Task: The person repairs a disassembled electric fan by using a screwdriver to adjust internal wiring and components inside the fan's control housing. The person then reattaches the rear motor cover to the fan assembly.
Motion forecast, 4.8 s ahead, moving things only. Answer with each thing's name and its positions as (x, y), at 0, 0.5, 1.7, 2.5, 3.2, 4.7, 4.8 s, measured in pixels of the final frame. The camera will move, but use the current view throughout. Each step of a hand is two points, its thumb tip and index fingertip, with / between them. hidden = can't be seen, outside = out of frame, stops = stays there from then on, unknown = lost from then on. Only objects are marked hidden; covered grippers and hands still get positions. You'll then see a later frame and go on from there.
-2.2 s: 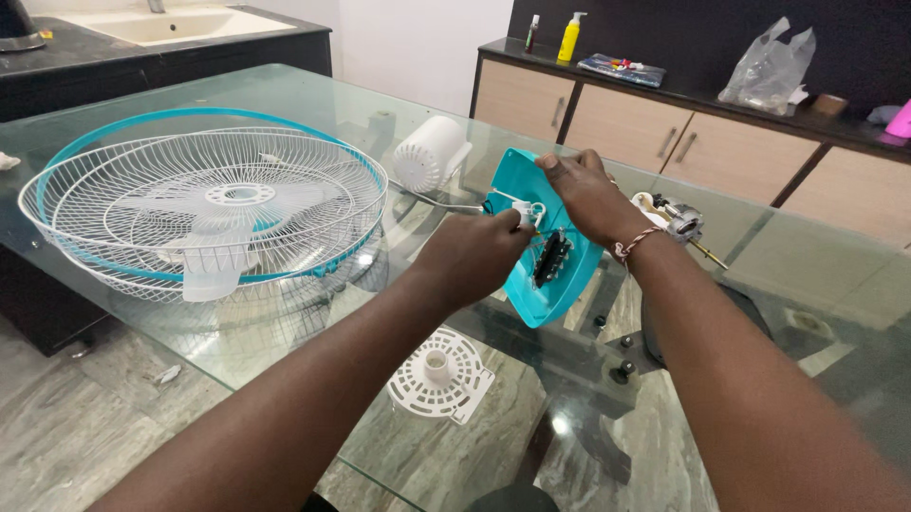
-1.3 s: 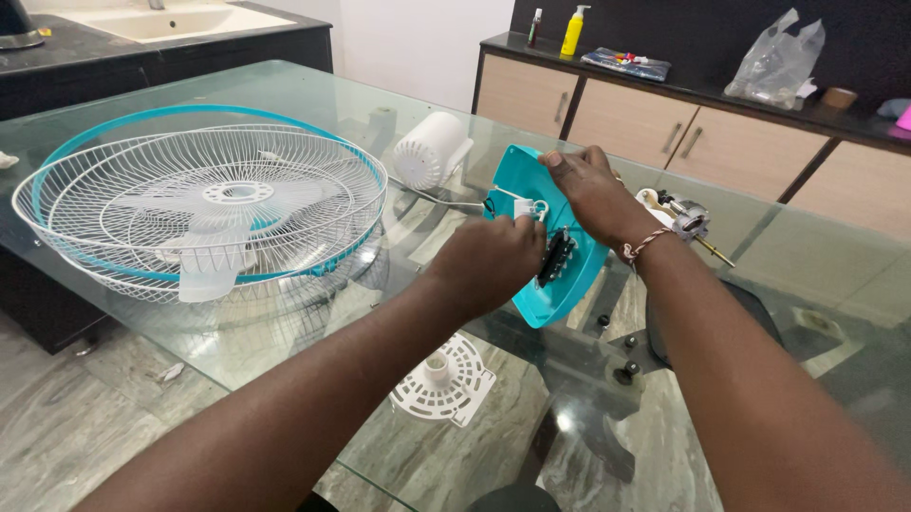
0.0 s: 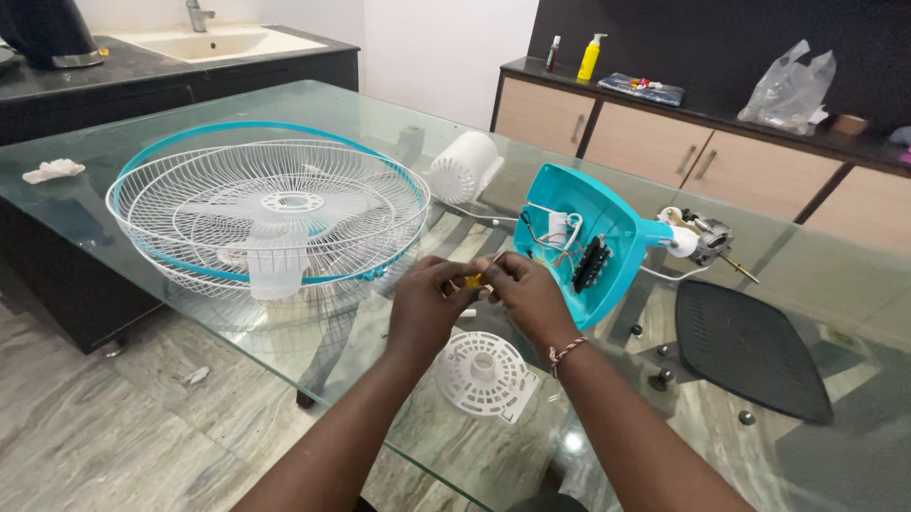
yellow-handled screwdriver: (471, 282) (522, 316) hidden (525, 305) (524, 307) (582, 363) (584, 364)
small metal screw: hidden hidden hidden hidden (538, 249) (587, 288) (588, 287)
left hand: (479, 293)/(475, 267) (463, 278)/(455, 274) (550, 271)/(544, 264) (533, 257)/(536, 258) (531, 251)/(539, 252) (581, 290)/(580, 287) (581, 290)/(580, 286)
right hand: (482, 259)/(479, 261) (533, 274)/(514, 285) (542, 266)/(536, 259) (537, 268)/(532, 261) (535, 276)/(531, 281) (559, 334)/(560, 361) (559, 335)/(560, 362)

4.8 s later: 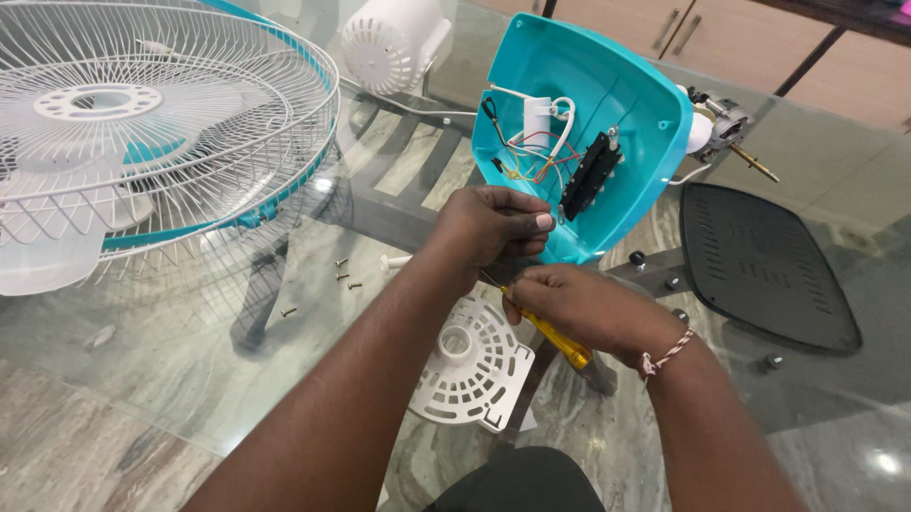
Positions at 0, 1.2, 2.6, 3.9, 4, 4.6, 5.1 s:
teal fan base housing: (582, 135) (582, 135) (563, 146) (757, 105) (774, 124) (783, 139) (774, 133)
yellow-handled screwdriver: (549, 331) (587, 312) (488, 156) hidden hidden hidden hidden
left hand: (546, 220)/(544, 214) (544, 208)/(542, 210) (508, 176)/(523, 192) (728, 204)/(725, 193) (773, 223)/(747, 203) (883, 272)/(807, 215) (800, 230)/(804, 224)
right hand: (515, 293)/(516, 327) (573, 262)/(571, 308) (562, 190)/(552, 158) outside outside outside outside

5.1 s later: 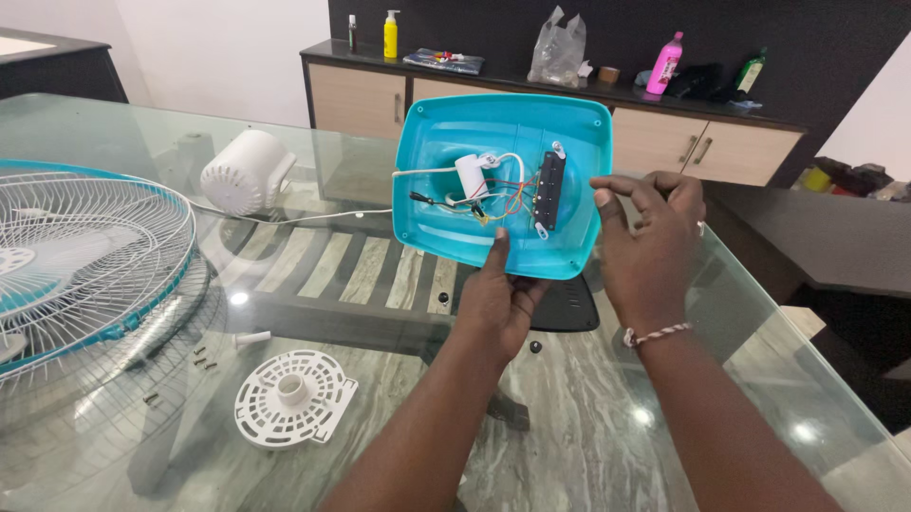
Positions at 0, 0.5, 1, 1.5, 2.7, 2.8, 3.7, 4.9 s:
teal fan base housing: (503, 185) (516, 181) (522, 183) (521, 181) (520, 188) (520, 186) (515, 189) (510, 184)
left hand: (503, 237)/(520, 233) (516, 247)/(539, 244) (521, 249)/(544, 248) (530, 247)/(550, 247) (555, 240)/(556, 246) (555, 240)/(556, 247) (555, 240)/(544, 240) (558, 242)/(542, 231)
right hand: (596, 198)/(599, 186) (568, 239)/(568, 217) (565, 241)/(569, 235) (563, 237)/(575, 238) (570, 245)/(570, 239) (569, 247)/(571, 239) (534, 301)/(546, 299) (692, 236)/(700, 244)

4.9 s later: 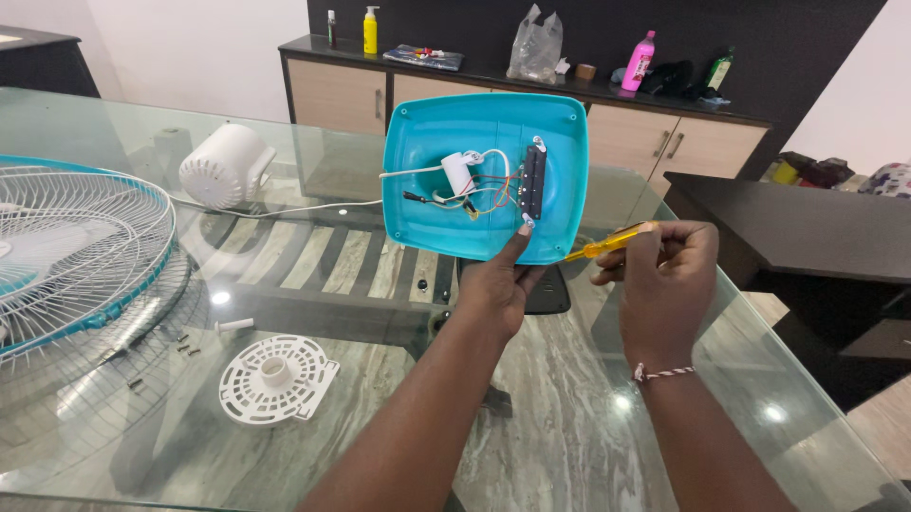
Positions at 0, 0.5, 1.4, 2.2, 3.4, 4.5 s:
teal fan base housing: (485, 178) (466, 177) (483, 180) (483, 176) (482, 170) (484, 167)
yellow-handled screwdriver: (601, 247) (584, 220) (575, 222) (544, 212) (555, 211) hidden
right hand: (648, 222)/(656, 229) (604, 212)/(606, 195) (590, 218)/(595, 201) (541, 221)/(562, 198) (559, 222)/(554, 208) (546, 244)/(561, 216)

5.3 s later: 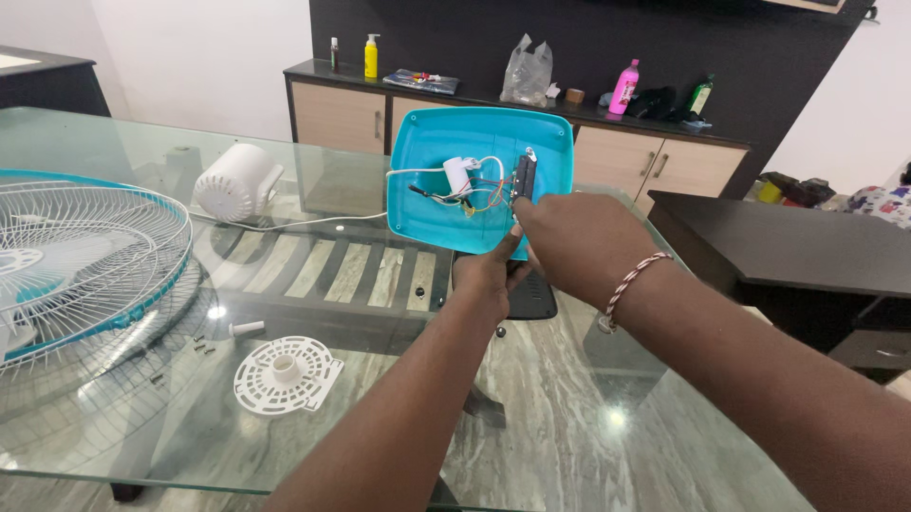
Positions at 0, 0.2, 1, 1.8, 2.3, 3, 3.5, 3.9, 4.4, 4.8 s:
right hand: (535, 241)/(535, 219) (530, 255)/(533, 239) (518, 231)/(516, 218) (531, 233)/(536, 230) (539, 238)/(544, 221) (540, 235)/(560, 241) (544, 239)/(539, 221) (540, 230)/(560, 237) (531, 262)/(546, 236) (538, 231)/(564, 247)

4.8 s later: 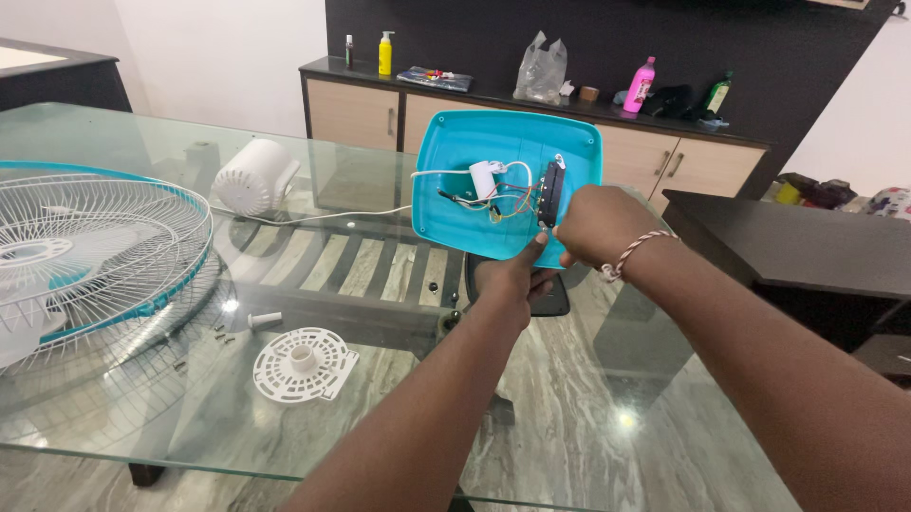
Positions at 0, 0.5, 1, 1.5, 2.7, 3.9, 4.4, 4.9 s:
teal fan base housing: (507, 186) (504, 187) (509, 191) (510, 193) (510, 204) (490, 218) (460, 245) (425, 257)
yellow-handled screwdriver: hidden hidden hidden (563, 242) hidden (546, 276) (560, 290) (552, 289)
left hand: (546, 239)/(535, 245) (545, 241)/(533, 247) (547, 244)/(537, 248) (548, 245)/(538, 249) (547, 257)/(535, 264) (523, 268)/(511, 270) (485, 295)/(483, 295) (452, 306)/(461, 307)
right hand: (559, 233)/(585, 250) (557, 255)/(574, 229) (558, 241)/(574, 251) (572, 249)/(582, 247) (555, 257)/(562, 252) (540, 271)/(548, 287) (552, 273)/(548, 292) (547, 271)/(539, 282)

